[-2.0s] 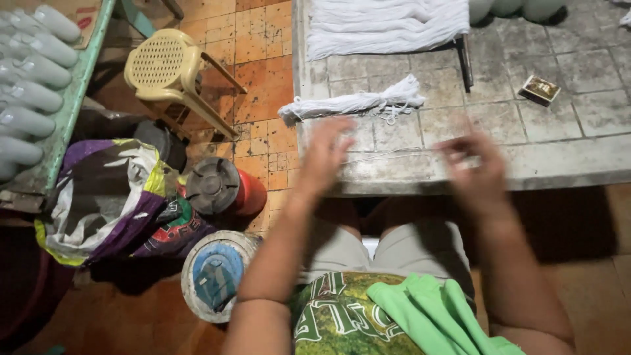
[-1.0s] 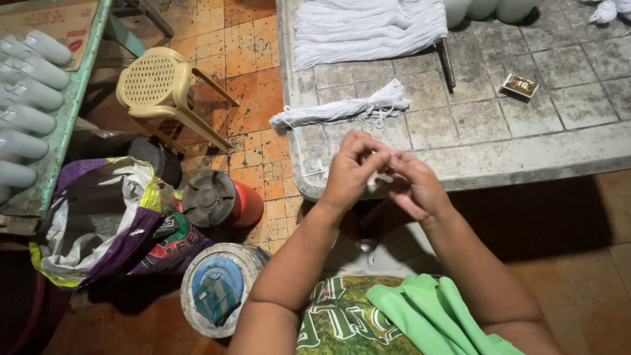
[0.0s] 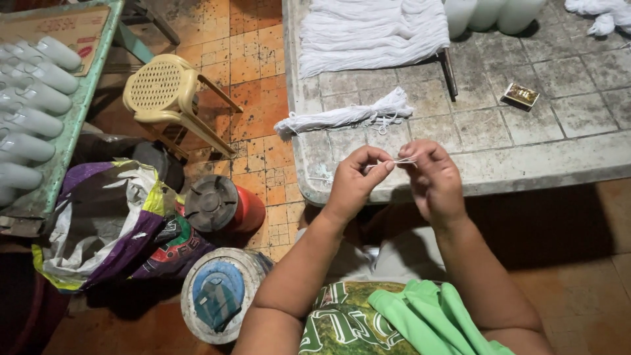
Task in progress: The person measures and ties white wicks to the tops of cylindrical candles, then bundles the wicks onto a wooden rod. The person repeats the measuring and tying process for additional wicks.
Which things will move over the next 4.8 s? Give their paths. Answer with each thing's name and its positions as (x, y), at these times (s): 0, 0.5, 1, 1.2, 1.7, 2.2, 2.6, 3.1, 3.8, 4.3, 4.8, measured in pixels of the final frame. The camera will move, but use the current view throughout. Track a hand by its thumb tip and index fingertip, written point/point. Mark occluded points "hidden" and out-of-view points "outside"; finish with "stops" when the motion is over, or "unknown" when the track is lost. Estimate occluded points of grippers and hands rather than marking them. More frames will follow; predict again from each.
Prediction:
white wick string: (396, 162) (455, 157) hidden hidden hidden hidden hidden hidden hidden hidden hidden
white wick string: hidden hidden hidden (373, 117) (409, 109) (564, 197) (435, 184) (410, 156) (418, 157) (439, 152) (413, 155)
left hand: (394, 163)/(392, 158) (410, 181)/(411, 172) (371, 123)/(369, 118) (368, 121)/(365, 122) (364, 120)/(369, 106) (373, 121)/(373, 104) (403, 155)/(409, 150) (306, 147)/(306, 147) (338, 152)/(332, 156) (345, 155)/(331, 152) (413, 149)/(419, 133)
right hand: (416, 153)/(413, 161) (483, 137)/(483, 97) (401, 114)/(400, 103) (380, 120)/(376, 113) (423, 103)/(418, 106) (571, 158)/(577, 148) (449, 135)/(449, 137) (495, 122)/(502, 121) (493, 123)/(500, 125) (574, 124)/(570, 118) (425, 158)/(425, 153)

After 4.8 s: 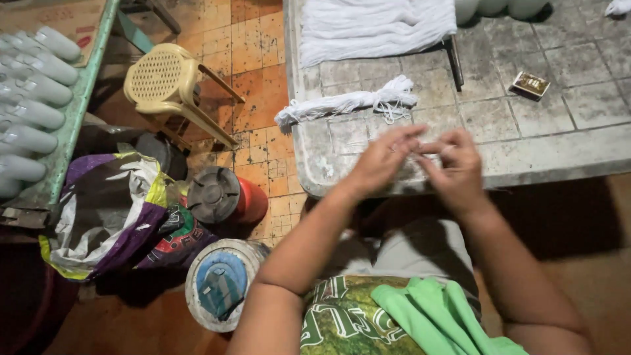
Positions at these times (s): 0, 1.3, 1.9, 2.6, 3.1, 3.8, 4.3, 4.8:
white wick string: (414, 150) (407, 152) (406, 149) (475, 150) (492, 154) (478, 154) (466, 166) (480, 168)
white wick string: hidden hidden hidden hidden (407, 105) (488, 98) (447, 125) (402, 148)
left hand: (414, 145)/(420, 128) (402, 154)/(400, 148) (400, 150)/(398, 142) (419, 176)/(429, 183) (387, 108)/(378, 115) (371, 105)/(374, 94) (430, 134)/(438, 131) (303, 140)/(303, 142)
right hand: (427, 153)/(426, 148) (409, 145)/(410, 142) (426, 141)/(422, 149) (551, 90)/(512, 79) (420, 113)/(414, 101) (574, 93)/(585, 102) (457, 124)/(455, 128) (498, 125)/(502, 127)

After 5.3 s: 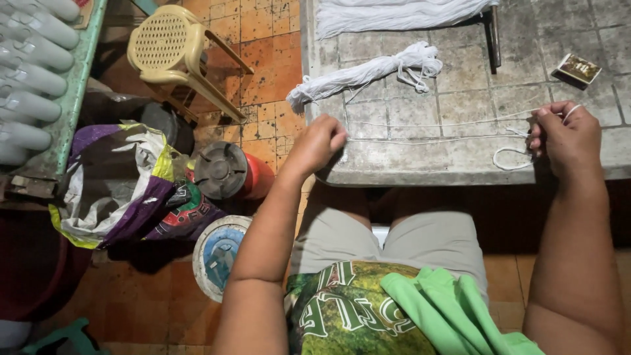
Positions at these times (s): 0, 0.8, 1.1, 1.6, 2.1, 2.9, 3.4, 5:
white wick string: (509, 158) (531, 173) (532, 170) (492, 168) (454, 203) (509, 184) (507, 176) hidden
white wick string: (434, 135) (467, 139) (448, 135) (456, 153) (456, 170) (436, 133) (441, 131) (410, 151)
left hand: (341, 132)/(337, 138) (355, 141)/(348, 129) (388, 128)/(389, 122) (446, 149)/(459, 138) (434, 170)/(438, 179) (352, 128)/(353, 136) (356, 126)/(352, 125) (343, 122)/(346, 109)
right hand: (540, 109)/(544, 114) outside (526, 149)/(517, 147) (466, 173)/(456, 177) (479, 179)/(473, 185) (531, 113)/(534, 120) (536, 115)/(541, 121) (492, 145)/(490, 142)

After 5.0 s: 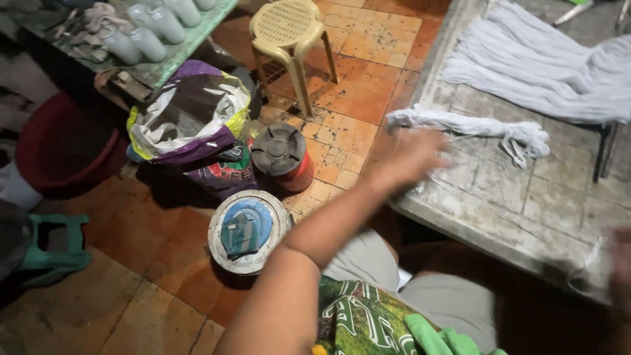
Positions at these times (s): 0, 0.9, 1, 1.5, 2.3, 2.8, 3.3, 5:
white wick string: (493, 209) (492, 238) (493, 239) (516, 220) (537, 225) (571, 256) outside hidden
left hand: (449, 156)/(454, 147) (510, 248)/(517, 242) (511, 248)/(514, 243) (511, 222)/(514, 214) (529, 221)/(531, 214) (522, 267)/(531, 273) (506, 144)/(513, 146) (505, 143)/(510, 133)
right hand: (573, 240)/(573, 237) (500, 217)/(485, 213) (493, 214)/(491, 206) (522, 221)/(527, 220) (565, 237)/(555, 245) (589, 233)/outside outside (572, 213)/(578, 200)

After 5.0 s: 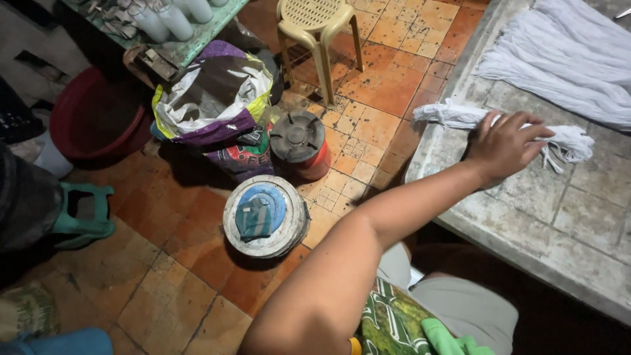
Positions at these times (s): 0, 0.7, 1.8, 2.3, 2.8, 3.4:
small tied bundle of white wicks: (503, 124) (518, 126) stops
white wick string: hidden (541, 192) (542, 188) (526, 221) (580, 245) (580, 224)
left hand: (544, 148)/(551, 138) (547, 181)/(544, 179) (545, 180)/(542, 178) (484, 138)/(496, 132) (361, 78)/(364, 71) (585, 225)/(571, 234)
right hand: (610, 231)/(619, 217) (535, 188)/(566, 166) (551, 182)/(546, 186) outside outside (584, 234)/(576, 234)

